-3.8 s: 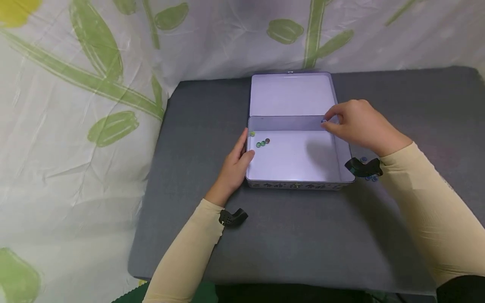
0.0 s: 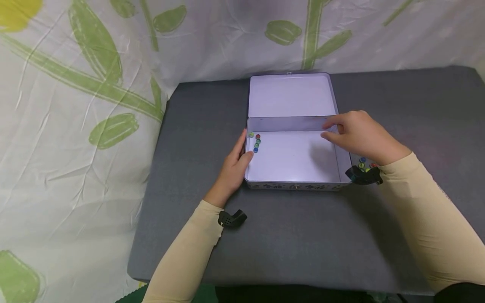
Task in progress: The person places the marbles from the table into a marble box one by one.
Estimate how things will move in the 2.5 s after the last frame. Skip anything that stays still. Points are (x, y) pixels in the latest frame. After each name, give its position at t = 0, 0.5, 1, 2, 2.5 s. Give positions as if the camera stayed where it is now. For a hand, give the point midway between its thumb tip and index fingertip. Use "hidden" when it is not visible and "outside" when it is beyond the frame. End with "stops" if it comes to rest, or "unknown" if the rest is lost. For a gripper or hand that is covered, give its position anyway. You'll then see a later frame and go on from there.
blue marble: (363, 159) (363, 159) (363, 159) (361, 160) (363, 147)
right hand: (317, 134) (342, 136) (354, 150) (356, 158) (357, 146)

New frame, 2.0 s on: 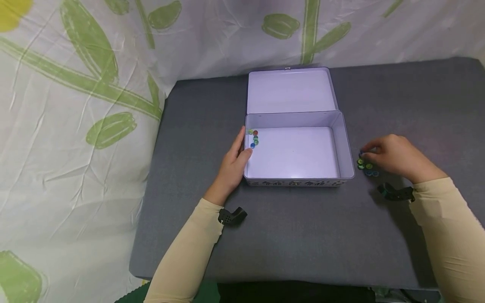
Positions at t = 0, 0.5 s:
blue marble: (361, 155) (363, 141)
right hand: (357, 153) (357, 141)

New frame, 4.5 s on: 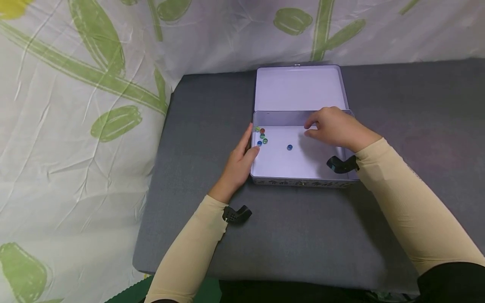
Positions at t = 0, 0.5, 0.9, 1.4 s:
right hand: (301, 132) (310, 131) (322, 131) (344, 131)

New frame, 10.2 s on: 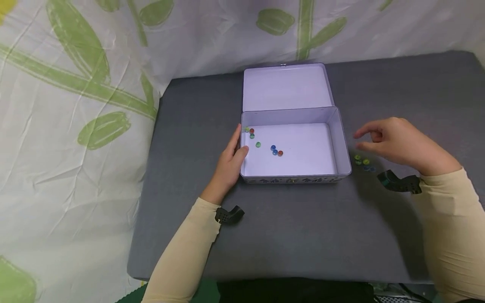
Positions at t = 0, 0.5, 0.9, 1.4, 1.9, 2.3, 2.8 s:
yellow-green marble: (358, 157) (358, 157) (358, 157) (355, 155) (355, 151) (356, 141) (344, 125)
right hand: (351, 142) (353, 150) (354, 153) (350, 155) (350, 153) (351, 143) (339, 127)

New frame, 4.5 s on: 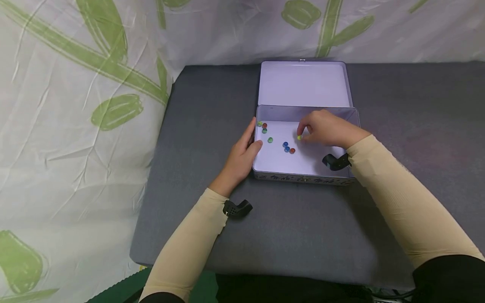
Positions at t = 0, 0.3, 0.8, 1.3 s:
yellow-green marble: (299, 137) (298, 139) (298, 149) (298, 149)
right hand: (297, 138) (295, 140) (296, 136) (325, 134)

